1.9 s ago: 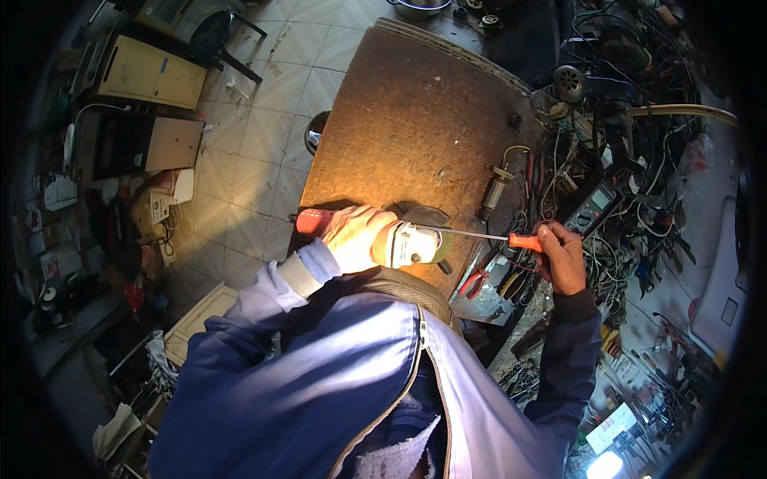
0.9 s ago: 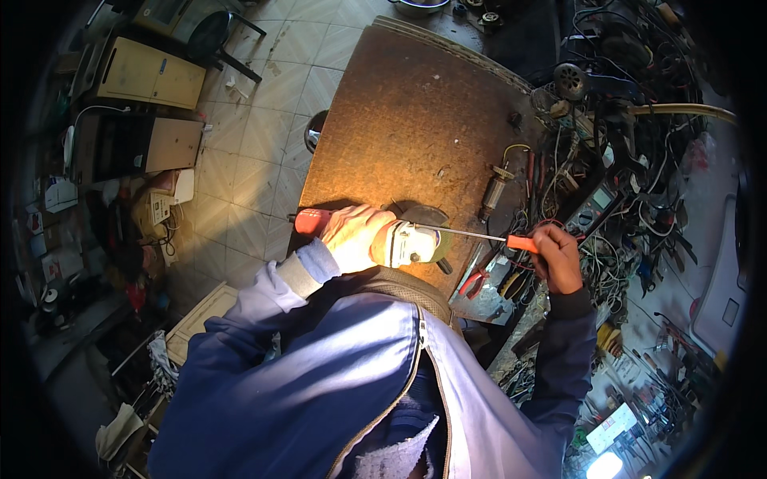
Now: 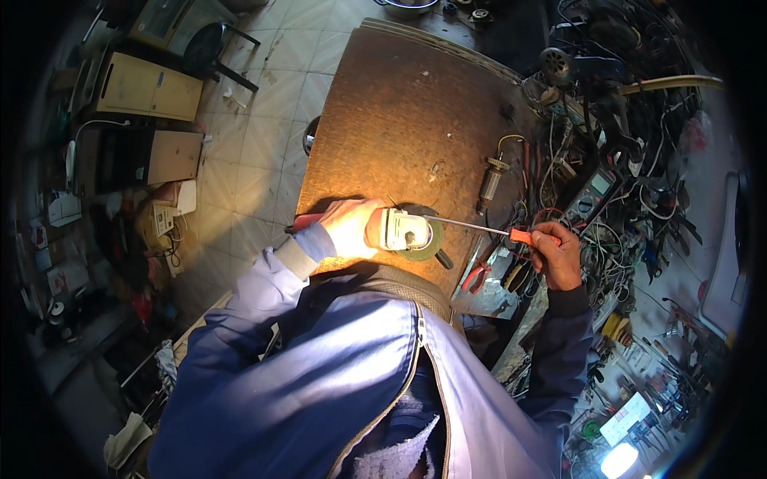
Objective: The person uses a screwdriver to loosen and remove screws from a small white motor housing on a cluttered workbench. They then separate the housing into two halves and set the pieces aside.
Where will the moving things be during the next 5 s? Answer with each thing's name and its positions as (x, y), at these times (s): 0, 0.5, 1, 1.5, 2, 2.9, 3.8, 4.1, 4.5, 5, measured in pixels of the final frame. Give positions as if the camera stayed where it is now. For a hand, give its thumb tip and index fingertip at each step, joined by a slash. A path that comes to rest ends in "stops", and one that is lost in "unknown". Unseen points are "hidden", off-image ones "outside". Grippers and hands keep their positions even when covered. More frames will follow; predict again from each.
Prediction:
orange-handled screwdriver: (503, 234) (499, 258) (481, 260) (482, 241) (482, 234) (482, 249) stops
metal grinder gear head with disc: (410, 231) (406, 222) (405, 219) (408, 221) (408, 221) (408, 228) (410, 226) (407, 222) (412, 224) (411, 216)
right hand: (535, 233)/(530, 233) (529, 263)/(523, 263) (511, 261)/(505, 266) (511, 236)/(511, 244) (507, 234)/(509, 236) (502, 256)/(498, 242) (487, 253)/(491, 256) (489, 254)/(491, 235) (489, 258)/(495, 252) (494, 254)/(490, 264)

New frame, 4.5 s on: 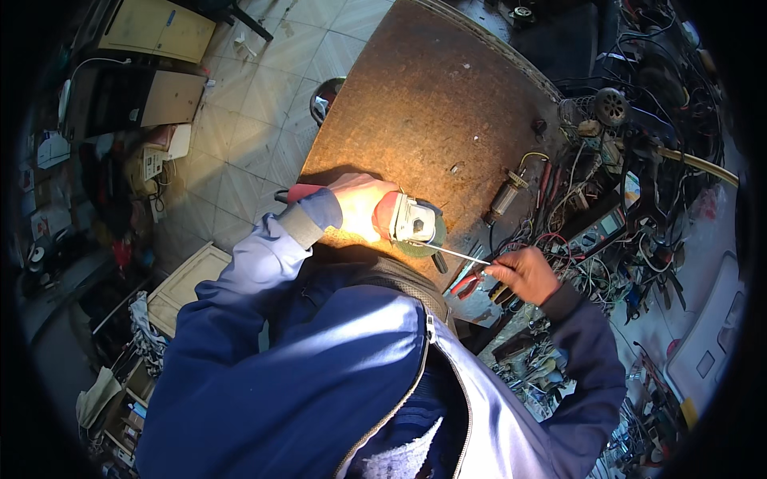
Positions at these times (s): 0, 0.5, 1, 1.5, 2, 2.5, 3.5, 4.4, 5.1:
orange-handled screwdriver: (487, 263) (483, 267) (483, 258) (484, 258) (491, 257) (483, 255) (483, 252) (486, 248) (487, 244)
red angle grinder motor body: (356, 207) (356, 201) (354, 199) (353, 191) (356, 195) (355, 196) (353, 196) (357, 195) (362, 190)
left hand: (380, 238)/(383, 203) (382, 230)/(384, 197) (372, 229)/(384, 195) (375, 221)/(391, 173) (373, 217)/(396, 185) (366, 223)/(386, 193) (363, 223)/(388, 191) (366, 224)/(391, 191) (368, 222)/(392, 186)
right hand: (488, 275)/(494, 269) (496, 274)/(489, 282) (495, 269)/(493, 248) (495, 264)/(489, 273) (503, 264)/(498, 263) (488, 270)/(492, 254) (512, 241)/(502, 241) (526, 243)/(515, 247) (522, 243)/(516, 243)

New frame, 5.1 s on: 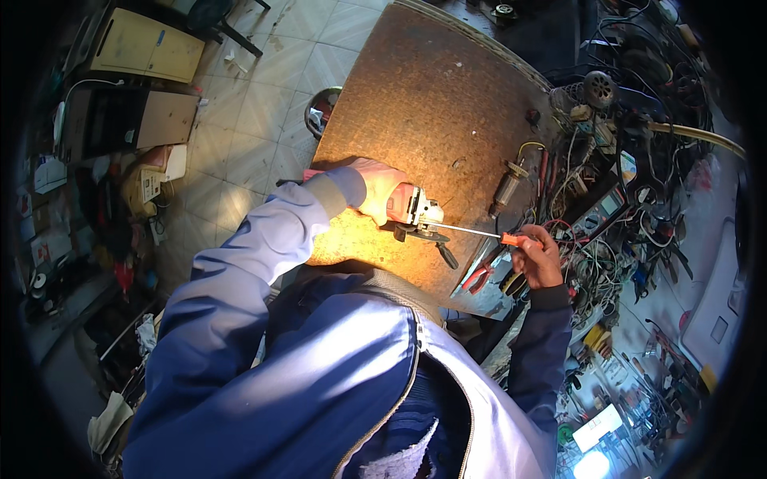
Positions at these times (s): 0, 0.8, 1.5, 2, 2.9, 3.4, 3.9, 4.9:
orange-handled screwdriver: (495, 236) (494, 237) (498, 228) (496, 232) (491, 247) (496, 252) (502, 262) (505, 254)
metal grinder gear head with disc: (424, 212) (424, 213) (424, 212) (424, 212) (420, 223) (423, 224) (429, 229) hidden
right hand: (529, 232)/(522, 232) (527, 231)/(521, 232) (526, 225)/(522, 221) (526, 229)/(521, 230) (522, 253)/(518, 247) (523, 257)/(520, 249) (525, 275)/(526, 258) (525, 272)/(524, 257)

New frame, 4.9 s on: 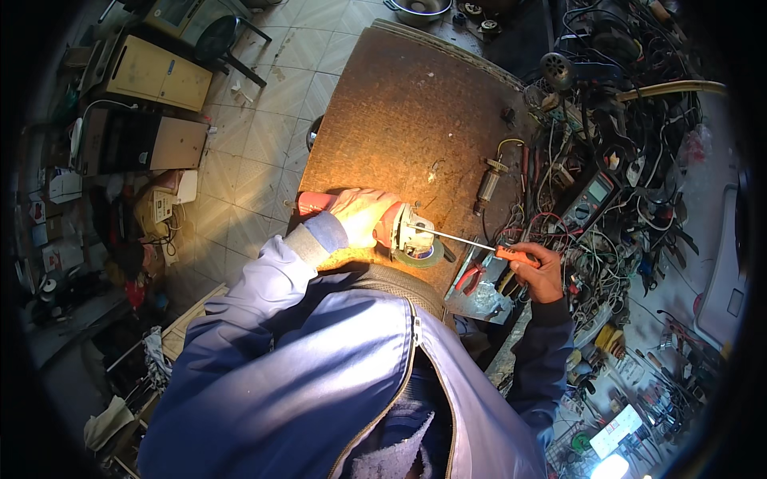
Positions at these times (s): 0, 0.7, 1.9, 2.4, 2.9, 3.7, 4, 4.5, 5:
orange-handled screwdriver: (490, 248) (485, 253) (487, 241) (488, 244) (484, 241) (501, 225) (480, 222) stops
metal grinder gear head with disc: hidden (418, 234) (411, 237) (411, 238) (411, 236) (412, 235) (412, 232) (428, 234) (443, 218)
right hand: (513, 264)/(510, 249) (508, 268)/(503, 257) (520, 241)/(516, 238) (516, 248)/(515, 239) (515, 249)/(511, 237) (520, 244)/(528, 234) (465, 239)/(487, 216) (418, 251)/(424, 228) (435, 224)/(445, 217)

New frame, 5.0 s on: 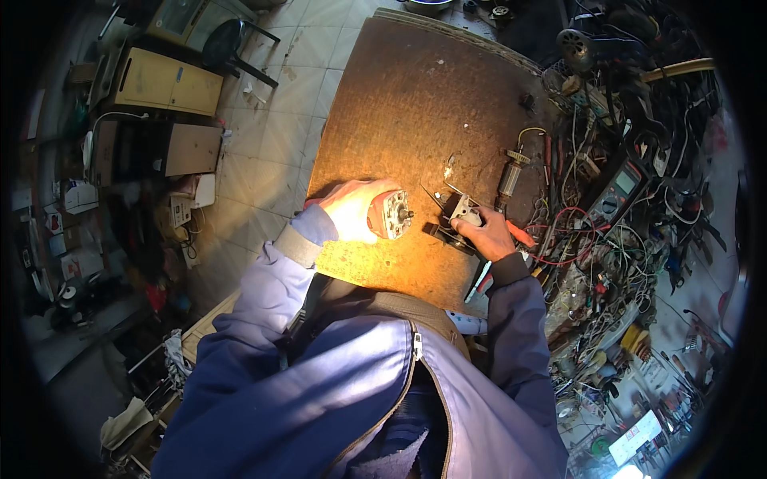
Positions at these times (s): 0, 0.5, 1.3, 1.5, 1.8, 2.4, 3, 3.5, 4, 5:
red angle grinder motor body: (362, 211) (342, 217) (301, 191) (318, 191) (323, 194) (329, 212) (340, 249) (354, 240) (360, 230) (367, 219)
metal grinder gear head with disc: (463, 216) (491, 232) stops
left hand: (380, 238)/(396, 189) (366, 246)/(373, 194) (322, 220)/(326, 168) (333, 220)/(337, 169) (335, 224)/(341, 172) (346, 240)/(349, 187) (371, 272)/(381, 228) (385, 261)/(385, 215) (388, 243)/(386, 201) (387, 235)/(390, 195)
right hand: (453, 222)/(464, 214) (449, 246)/(464, 232) (335, 408)/(362, 398) (330, 408)/(355, 398) (324, 429)/(348, 422) (402, 297)/(407, 301) (390, 269)/(393, 256) (476, 251)/(532, 238) (465, 239)/(515, 228) (465, 274)/(497, 268)

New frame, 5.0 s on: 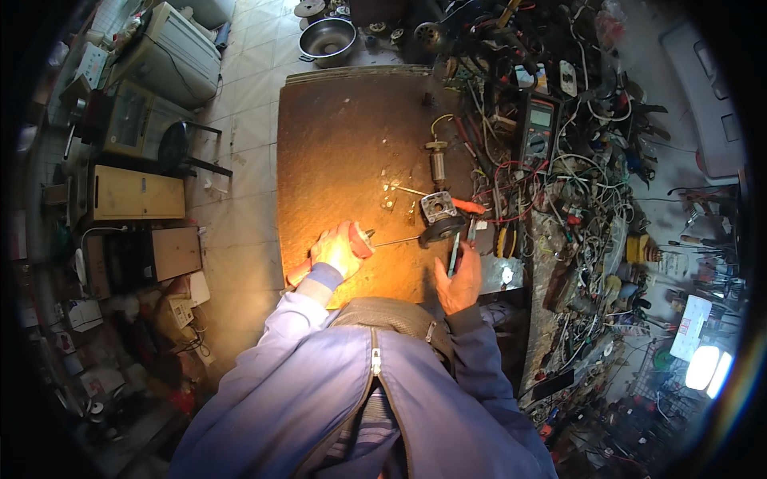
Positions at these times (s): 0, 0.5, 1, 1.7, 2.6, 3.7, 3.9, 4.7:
right hand: (437, 262)/(461, 244) (414, 300)/(429, 289) (410, 300)/(426, 287) (409, 302)/(426, 291) (411, 296)/(422, 291) (424, 169)/(445, 169) (436, 169)/(455, 167) (395, 290)/(409, 289)

